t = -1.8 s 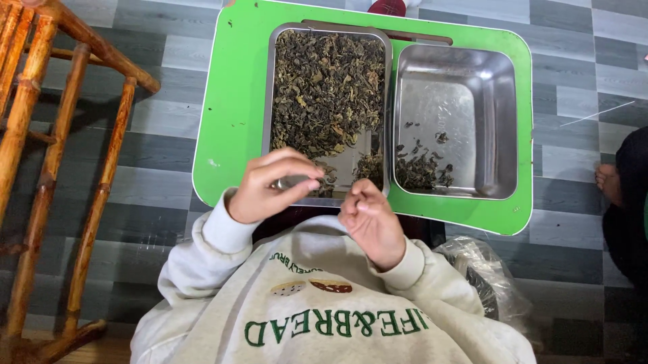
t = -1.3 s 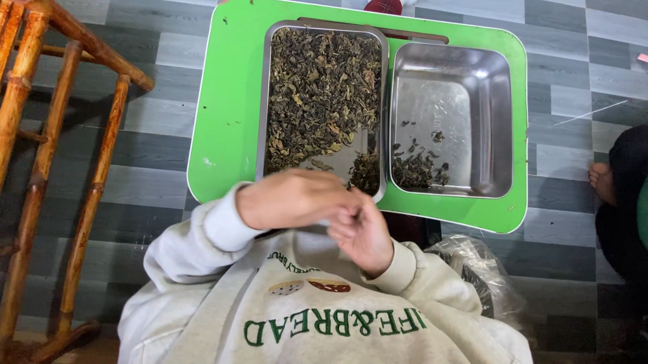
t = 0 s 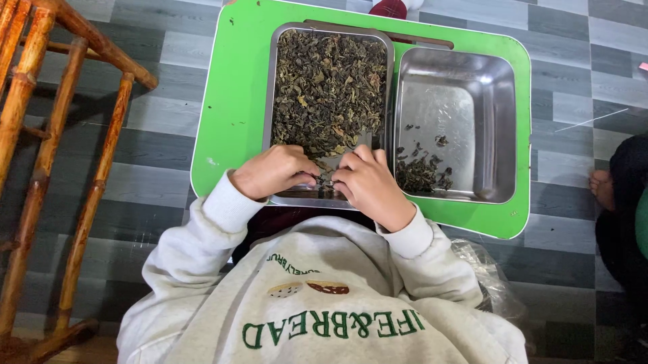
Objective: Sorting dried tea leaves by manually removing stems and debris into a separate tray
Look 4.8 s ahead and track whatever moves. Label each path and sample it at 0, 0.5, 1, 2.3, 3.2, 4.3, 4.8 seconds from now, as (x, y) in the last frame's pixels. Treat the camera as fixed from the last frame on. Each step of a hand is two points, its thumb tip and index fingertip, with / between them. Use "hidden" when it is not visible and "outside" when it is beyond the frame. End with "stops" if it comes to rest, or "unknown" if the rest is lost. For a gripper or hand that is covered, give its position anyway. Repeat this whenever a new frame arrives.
small bunch of dried tea leaves: (325, 183) (323, 181) (323, 183) (288, 186) hidden hidden hidden
left hand: (315, 184)/(313, 179) (312, 173)/(312, 172) (316, 183)/(312, 179) (302, 187)/(294, 187) (399, 150)/(401, 148) (295, 191)/(295, 183) (278, 186)/(280, 180)
right hand: (336, 187)/(340, 184) (353, 186)/(354, 186) (427, 177)/(425, 167) (323, 186)/(331, 184) (430, 174)/(424, 168) (328, 188)/(324, 179) (331, 186)/(327, 184)

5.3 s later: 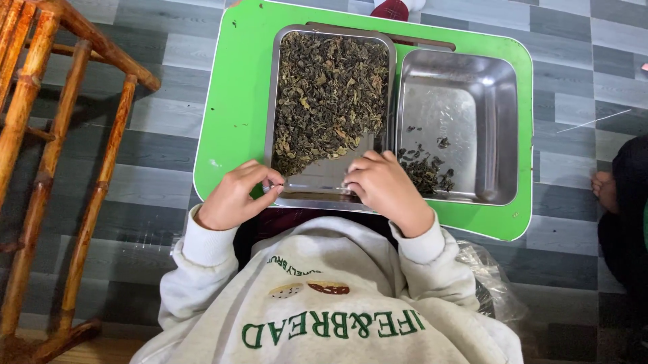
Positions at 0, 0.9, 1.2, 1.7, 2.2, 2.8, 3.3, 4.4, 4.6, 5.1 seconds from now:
small bunch of dried tea leaves: hidden hidden hidden hidden hidden (346, 67) (341, 51) (319, 168) (322, 176) (314, 176)
left hand: (279, 190)/(281, 184) (428, 139)/(444, 148) (360, 123)/(376, 115) (351, 159)/(360, 129) (339, 86)/(342, 69) (342, 79)/(356, 65) (341, 64)/(351, 54) (325, 175)/(330, 172) (326, 180)/(330, 179) (299, 179)/(311, 164)
right hand: (348, 189)/(349, 186) (355, 211)/(346, 206) (357, 213)/(349, 211) (356, 210)/(346, 202) (353, 203)/(346, 195) (349, 204)/(343, 198) (351, 204)/(344, 200) (351, 202)/(343, 200) (352, 200)/(346, 196) (330, 188)/(328, 174)

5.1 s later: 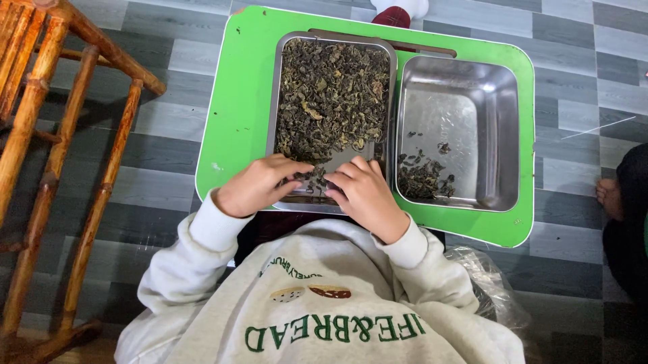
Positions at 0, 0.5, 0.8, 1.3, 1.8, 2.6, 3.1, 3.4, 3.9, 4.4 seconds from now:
dried tea leaf with stem: hidden hidden hidden hidden hidden hidden (309, 176) (320, 183) (355, 216) (461, 191)
left hand: (299, 184)/(311, 169) (304, 189)/(308, 178) (312, 194)/(314, 187) (323, 190)/(323, 184) (361, 231)/(358, 230) (311, 182)/(311, 171) (306, 175)/(307, 171) (316, 185)/(320, 179) (348, 219)/(357, 212) (311, 188)/(307, 181)
right hand: (330, 194)/(328, 180) (328, 190)/(327, 184) (417, 181)/(420, 172) (476, 183)/(479, 174) (366, 229)/(362, 229) (463, 189)/(465, 185) (460, 193)/(456, 188) (445, 201)/(440, 198) (347, 221)/(349, 215) (455, 190)/(463, 189)

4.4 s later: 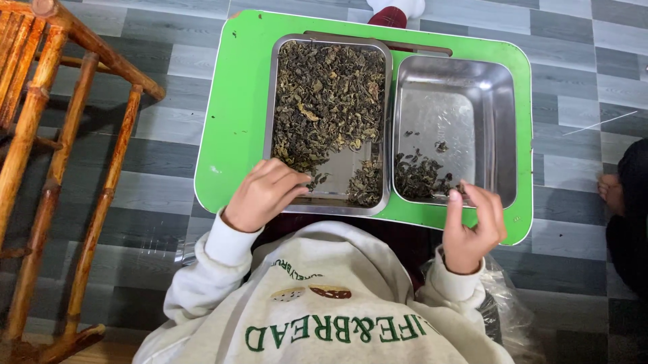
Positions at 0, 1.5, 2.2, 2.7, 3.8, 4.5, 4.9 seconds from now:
left hand: (309, 189)/(305, 183) (349, 240)/(345, 241) (319, 186)/(317, 175) (320, 186)/(325, 176) (360, 176)/(357, 173) (294, 148)/(306, 143) (298, 172)/(307, 166)
right hand: (453, 189)/(460, 187) (349, 238)/(344, 241) (434, 193)/(435, 192) (430, 195)/(429, 196) (466, 206)/(462, 208) (340, 224)/(345, 198) (315, 229)/(324, 190)

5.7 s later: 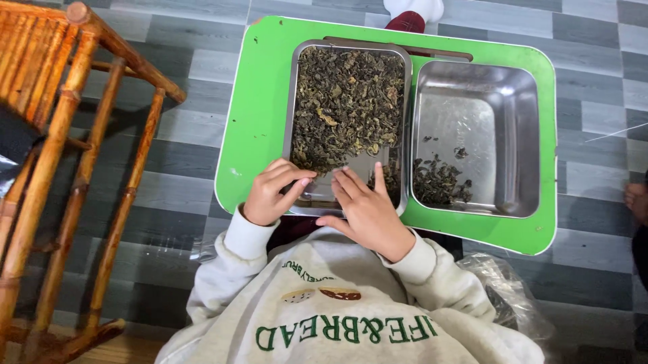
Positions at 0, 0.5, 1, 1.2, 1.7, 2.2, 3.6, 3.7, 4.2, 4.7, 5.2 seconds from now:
left hand: (308, 178)/(316, 175) (360, 145)/(368, 110) (352, 108)/(364, 97) (343, 115)/(358, 93) (334, 187)/(369, 130) (346, 163)/(365, 93) (312, 148)/(324, 98) (315, 142)/(326, 98) (339, 114)/(342, 83) (348, 96)/(356, 81) (345, 81)/(347, 74)
right hand: (315, 221)/(333, 184) (328, 223)/(336, 194) (332, 225)/(336, 201) (335, 223)/(337, 202) (335, 223)/(337, 203) (338, 223)/(341, 205) (319, 196)/(321, 196) (338, 192)/(335, 191) (439, 188)/(441, 187) (444, 190)/(444, 190) (445, 192)/(445, 192)

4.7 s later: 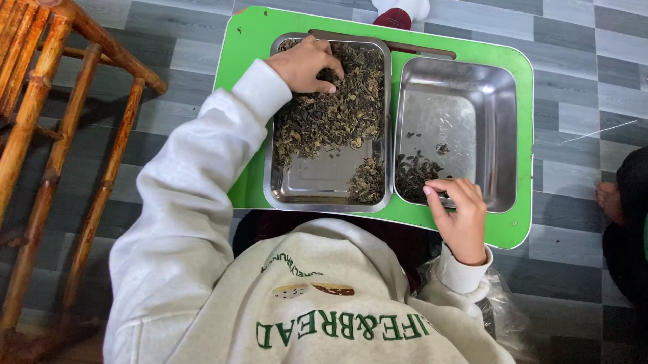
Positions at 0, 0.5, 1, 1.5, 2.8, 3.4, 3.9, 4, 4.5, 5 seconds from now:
pinch of dark tea leaves: hidden (331, 72) (324, 61) (323, 61) (322, 185) (315, 182) (318, 181) (318, 181) (423, 171) hidden
left hand: (333, 93)/(342, 78) (331, 77)/(333, 70) (324, 69)/(326, 56) (322, 66)/(326, 51) (317, 187)/(335, 178) (308, 196)/(318, 175) (316, 189)/(318, 178) (317, 188)/(318, 178) (309, 183)/(313, 182) (308, 186)/(313, 186)
right hand: (427, 188)/(427, 188) (427, 190)/(427, 189) (427, 189)/(427, 189) (427, 189)/(428, 189) (376, 195)/(374, 191) (319, 194)/(320, 176) (323, 184)/(322, 178) (326, 182)/(324, 176) (420, 175)/(423, 166) (446, 177)/(448, 171)

